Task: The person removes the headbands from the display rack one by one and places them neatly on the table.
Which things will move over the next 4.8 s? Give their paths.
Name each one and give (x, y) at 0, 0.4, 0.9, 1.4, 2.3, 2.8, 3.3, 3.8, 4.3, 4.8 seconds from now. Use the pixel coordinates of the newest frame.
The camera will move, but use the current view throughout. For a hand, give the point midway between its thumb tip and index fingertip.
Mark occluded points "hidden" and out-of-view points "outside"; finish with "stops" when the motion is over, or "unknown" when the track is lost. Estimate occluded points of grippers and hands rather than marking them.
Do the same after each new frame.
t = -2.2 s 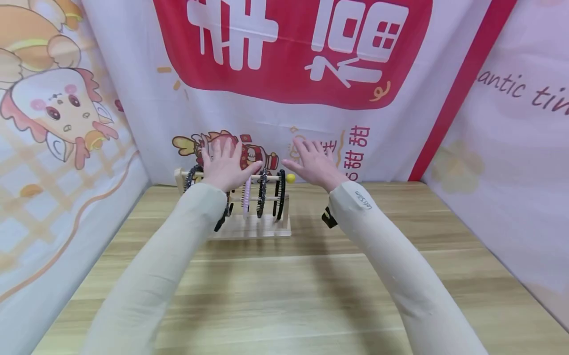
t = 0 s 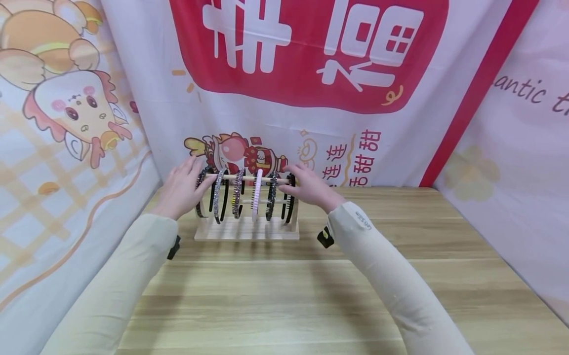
black toothed headband: (290, 200) (291, 200) (292, 198) (293, 191) (302, 178) (311, 174) (326, 171) (331, 180) (331, 192) (330, 205)
left hand: (205, 167) (199, 168) (190, 166) (190, 167) unknown
right hand: (276, 178) (278, 178) (279, 177) (282, 171) (292, 155) (309, 148) (329, 147) (339, 160) (340, 178) (338, 192)

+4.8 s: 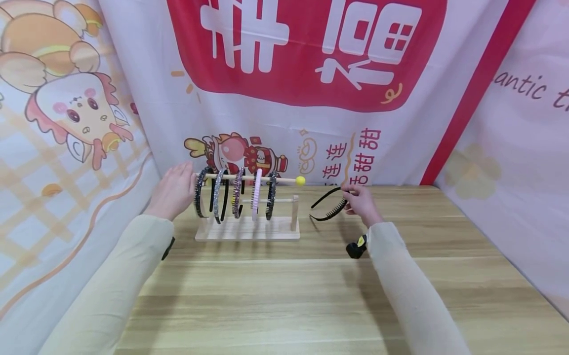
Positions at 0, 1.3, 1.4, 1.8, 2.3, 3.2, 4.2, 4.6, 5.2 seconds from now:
black toothed headband: (330, 204) (323, 214) (324, 214) (325, 214) (315, 215) stops
right hand: (338, 191) (324, 225) (323, 226) (324, 224) (325, 200) (299, 166) (268, 175) (261, 182) (262, 183)

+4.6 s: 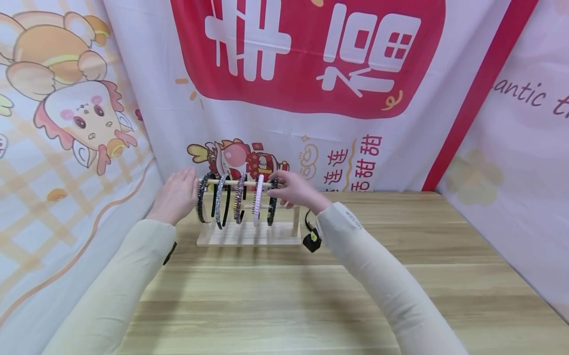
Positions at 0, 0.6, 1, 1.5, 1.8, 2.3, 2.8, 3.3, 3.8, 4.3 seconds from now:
dark speckled toothed headband: (272, 202) (274, 202) (277, 199) (284, 191) (289, 190) (299, 185) (317, 179) (338, 179) (354, 186) (362, 197)
right hand: (263, 187) (264, 188) (267, 183) (276, 173) (281, 171) (293, 166) (314, 159) (339, 160) (358, 170) (366, 183)

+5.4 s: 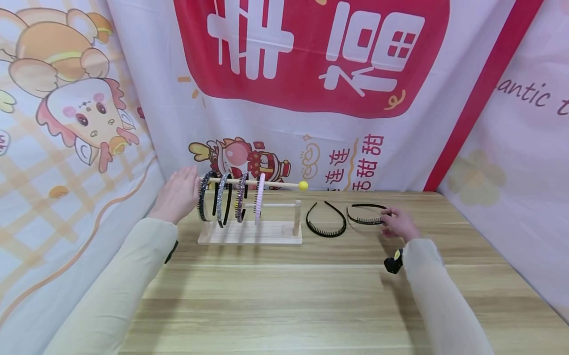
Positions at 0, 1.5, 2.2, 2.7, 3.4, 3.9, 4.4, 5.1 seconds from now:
right hand: (376, 215) (372, 226) (351, 192) (327, 169) (296, 154) (278, 157) (259, 169) (248, 185)

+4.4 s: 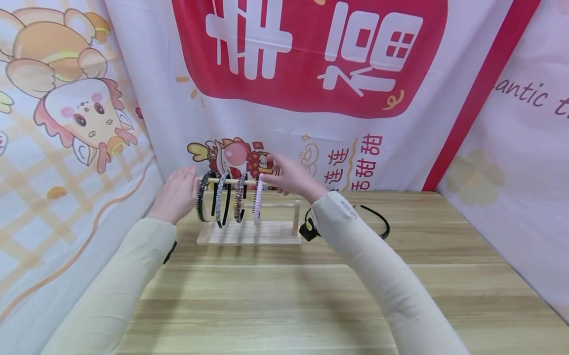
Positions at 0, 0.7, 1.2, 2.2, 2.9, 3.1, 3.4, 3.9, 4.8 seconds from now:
pale pink toothed headband: (258, 197) (258, 198) (262, 198) (275, 185) (294, 176) (302, 174) (310, 172) (330, 169) (373, 173)
right hand: (258, 169) (247, 185) (250, 184) (266, 168) (289, 157) (296, 156) (307, 154) (328, 151) (374, 155)

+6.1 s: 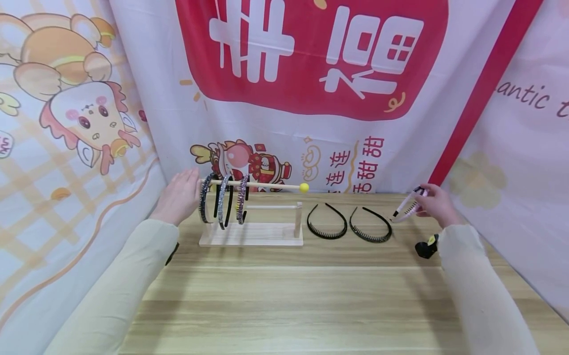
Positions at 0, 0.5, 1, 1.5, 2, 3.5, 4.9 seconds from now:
pale pink toothed headband: (409, 205) (416, 215) (414, 224) stops
right hand: (413, 190) (423, 210) (413, 234) (411, 237) (400, 215) (295, 163) (233, 184)

